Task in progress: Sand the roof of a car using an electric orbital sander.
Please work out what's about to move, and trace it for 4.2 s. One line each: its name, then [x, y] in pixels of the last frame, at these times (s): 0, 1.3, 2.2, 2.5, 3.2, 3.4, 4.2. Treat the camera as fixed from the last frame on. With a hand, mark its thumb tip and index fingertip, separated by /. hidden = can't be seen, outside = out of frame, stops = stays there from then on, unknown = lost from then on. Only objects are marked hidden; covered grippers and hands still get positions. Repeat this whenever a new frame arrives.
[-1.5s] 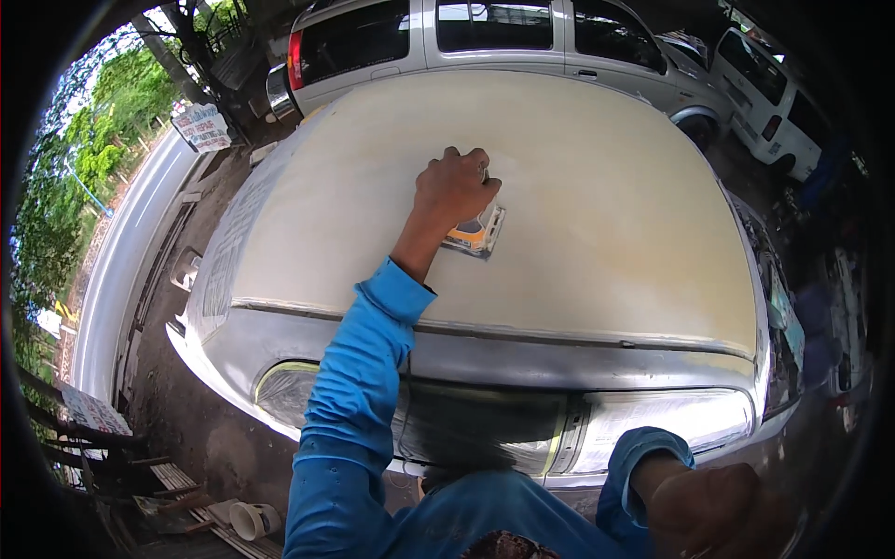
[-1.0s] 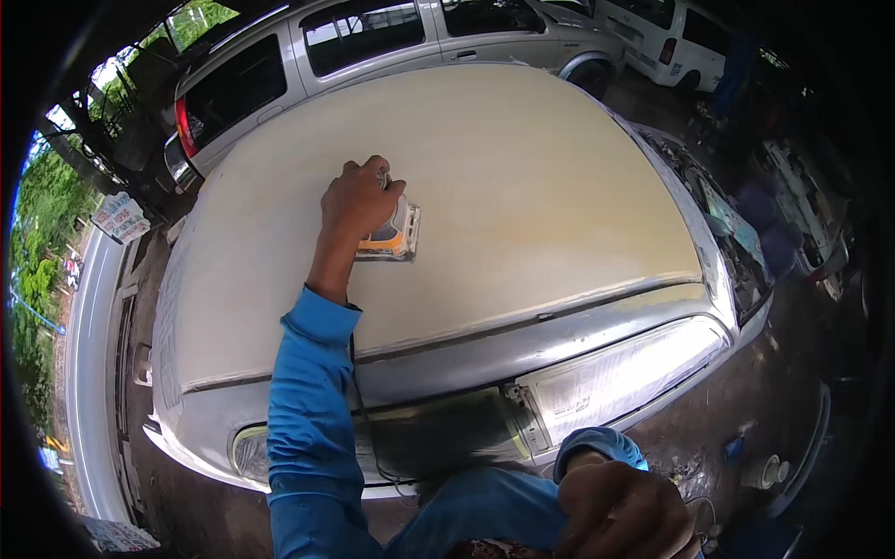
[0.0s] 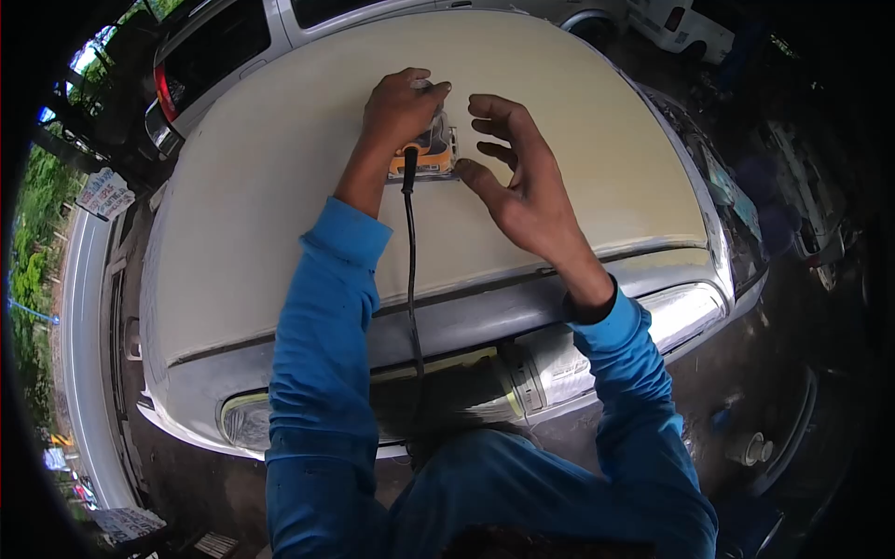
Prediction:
orange and grey electric orbital sander: [424, 143] [362, 94] [325, 105] [326, 94] [302, 133] [302, 120] [278, 121]
left hand: [443, 86]/[425, 79] [204, 231]/[204, 222] [210, 232]/[210, 223] stops
right hand: [465, 169]/[473, 109] [341, 80]/[342, 54] [311, 90]/[321, 71] [306, 84]/[315, 66] [287, 113]/[295, 91] [283, 109]/[292, 87] [258, 111]/[266, 90]

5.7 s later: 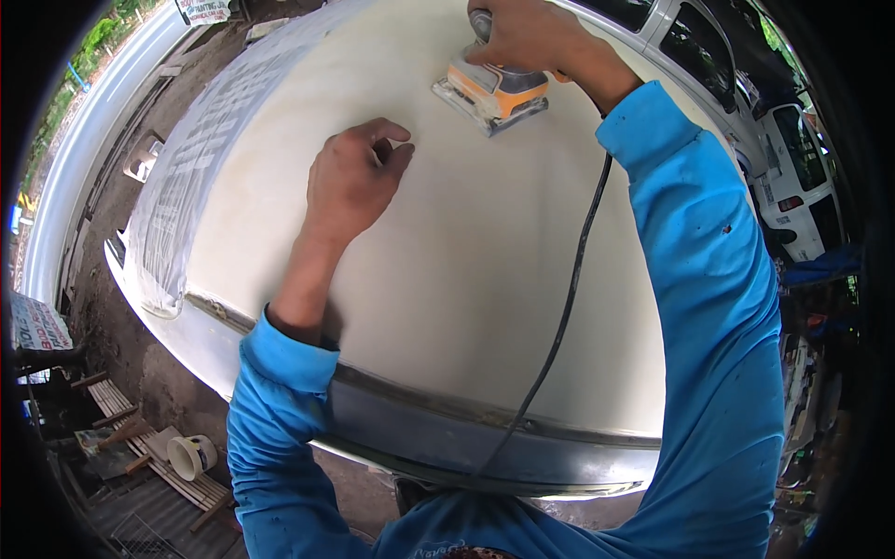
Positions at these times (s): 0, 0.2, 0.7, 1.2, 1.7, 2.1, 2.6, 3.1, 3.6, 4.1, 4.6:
orange and grey electric orbital sander: [495, 85] [501, 94] [519, 110] [532, 104] [529, 111] [515, 108] [641, 161] [718, 244] [705, 224] [597, 134] [722, 231]
left hand: [403, 152]/[399, 139] [400, 153]/[396, 142] [402, 149]/[398, 139] [400, 149]/[395, 139] [415, 134]/[413, 125] [432, 115]/[428, 106] [409, 123]/[406, 116] [382, 124]/[380, 113] [384, 120]/[379, 110] unknown
right hand: [478, 48]/[490, 21] [489, 59]/[498, 32] [507, 72]/[520, 45] [522, 70]/[533, 43] [524, 81]/[523, 37] [509, 81]/[501, 33] [646, 141]/[647, 101] [729, 231]/[740, 205] [726, 205]/[722, 172] [604, 97]/[596, 76] [736, 207]/[737, 186]

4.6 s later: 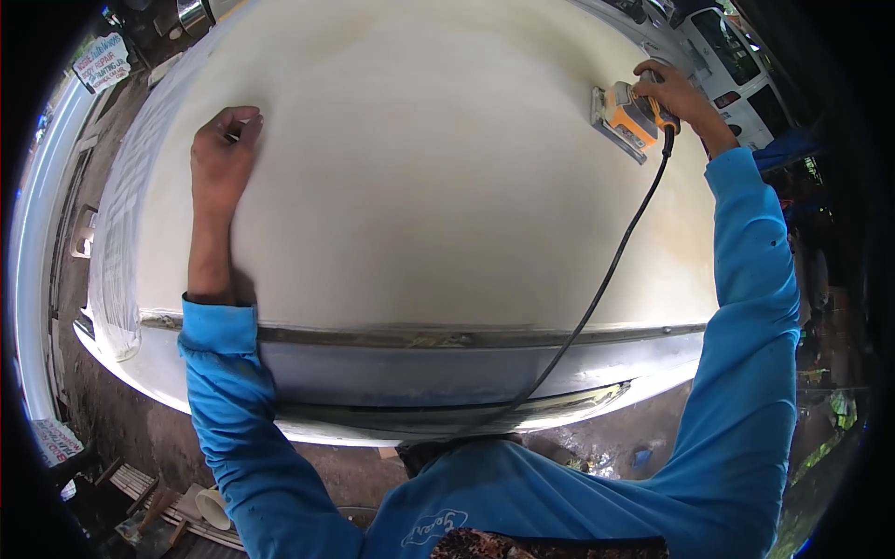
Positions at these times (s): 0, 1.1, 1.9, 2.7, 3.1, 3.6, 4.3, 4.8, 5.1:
orange and grey electric orbital sander: [631, 116] [395, 102] [597, 165] [541, 159] [321, 163] [393, 172] [502, 194] [335, 202] [364, 205]
left hand: [254, 120]/[252, 113] [265, 88]/[263, 72] [653, 108]/[617, 71] [605, 94]/[549, 54] [295, 59]/[279, 49] [387, 74]/[353, 53] [544, 120]/[502, 71] [323, 116]/[304, 76] [356, 116]/[329, 77]
right hand: [636, 89]/[635, 71] [351, 67]/[351, 46] [584, 100]/[584, 100] [543, 82]/[529, 78] [280, 80]/[279, 82] [370, 80]/[356, 75] [514, 111]/[486, 99] [311, 105]/[298, 99] [339, 101]/[323, 95]

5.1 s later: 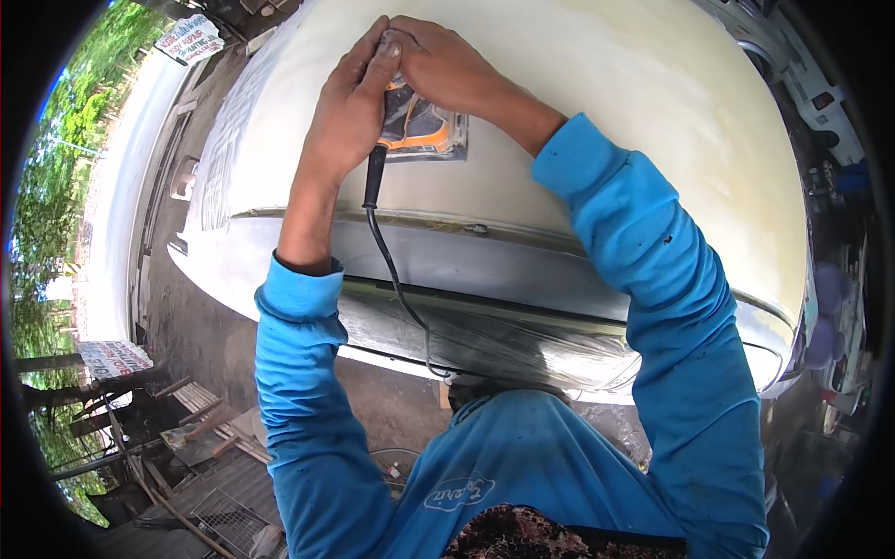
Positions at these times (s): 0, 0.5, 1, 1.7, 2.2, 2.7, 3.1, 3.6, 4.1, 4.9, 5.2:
orange and grey electric orbital sander: [414, 116] [582, 141] [555, 144] [356, 139] [457, 145] [577, 174] [596, 190] [447, 180] [376, 177] [663, 230] [730, 253]
left hand: [393, 45]/[383, 27] [609, 75]/[585, 37] [574, 73]/[557, 31] [320, 79]/[324, 58] [452, 71]/[440, 38] [603, 107]/[582, 58] [630, 123]/[607, 72] [431, 103]/[422, 63] [332, 114]/[336, 78] [692, 179]/[681, 124] [769, 222]/[762, 172]
right hand: [388, 41]/[382, 40] [603, 60]/[581, 49] [572, 56]/[553, 50] [331, 80]/[333, 71] [442, 69]/[440, 62] [598, 78]/[579, 81] [624, 96]/[603, 98] [428, 81]/[426, 84] [344, 112]/[346, 100] [695, 153]/[671, 137] [764, 194]/[751, 167]

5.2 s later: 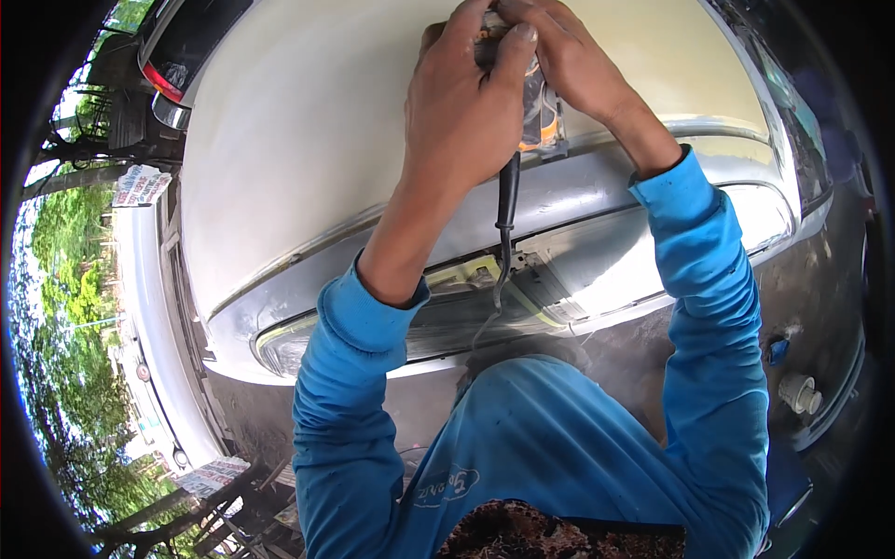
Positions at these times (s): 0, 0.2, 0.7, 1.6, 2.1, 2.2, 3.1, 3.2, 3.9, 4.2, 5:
orange and grey electric orbital sander: [526, 109] [592, 94] [409, 146] [572, 99] [684, 96] [676, 96] [641, 90] [670, 89] [644, 93] [691, 90] [696, 95]
left hand: [521, 34]/outside [599, 19]/outside [364, 97]/[396, 35] [579, 36]/[615, 9] [721, 47]/[730, 27] [707, 41]/[720, 22] [658, 34]/[659, 43] [693, 39]/[689, 45] [657, 36]/[653, 45] [726, 48]/[712, 55] [734, 58]/[719, 59]
right hand: [506, 12]/[484, 3] [595, 1]/outside [376, 71]/[370, 64] [551, 27]/[532, 6] [682, 20]/outside [661, 15]/outside [737, 145]/[737, 138] [734, 145]/[733, 139] [745, 141]/[736, 129] stops

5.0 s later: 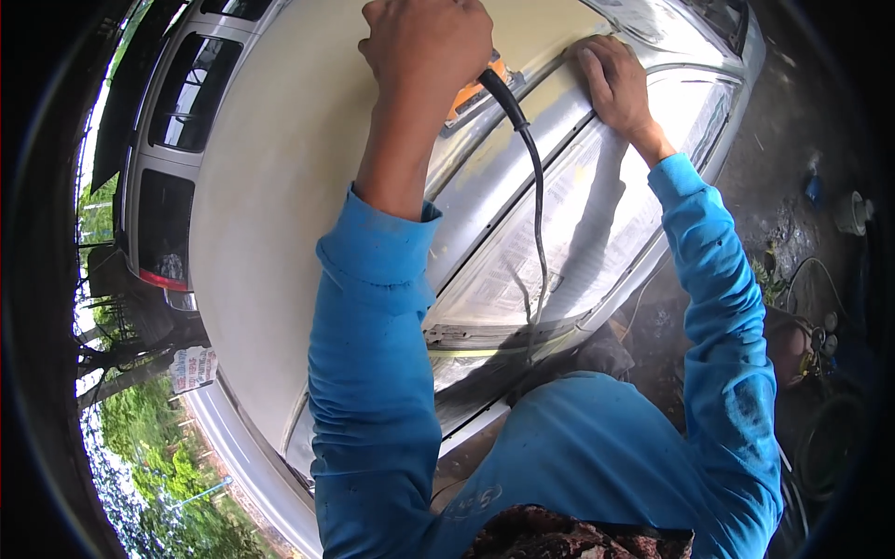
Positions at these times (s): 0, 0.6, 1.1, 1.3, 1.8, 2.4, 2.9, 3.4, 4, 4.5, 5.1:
orange and grey electric orbital sander: [473, 80] [303, 285] [340, 223] [379, 165] [347, 224] [323, 177] [348, 161] [342, 159] [343, 159] [261, 257] [268, 278]
left hand: [464, 7]/[466, 19] [264, 272]/[278, 254] [296, 202]/[316, 183] [339, 125]/[361, 116] [303, 198]/[323, 180] [278, 141]/[299, 130] [302, 122]/[325, 108] [299, 113]/[321, 107] [296, 116]/[317, 104] [221, 241]/[233, 229] [221, 267]/[234, 253]

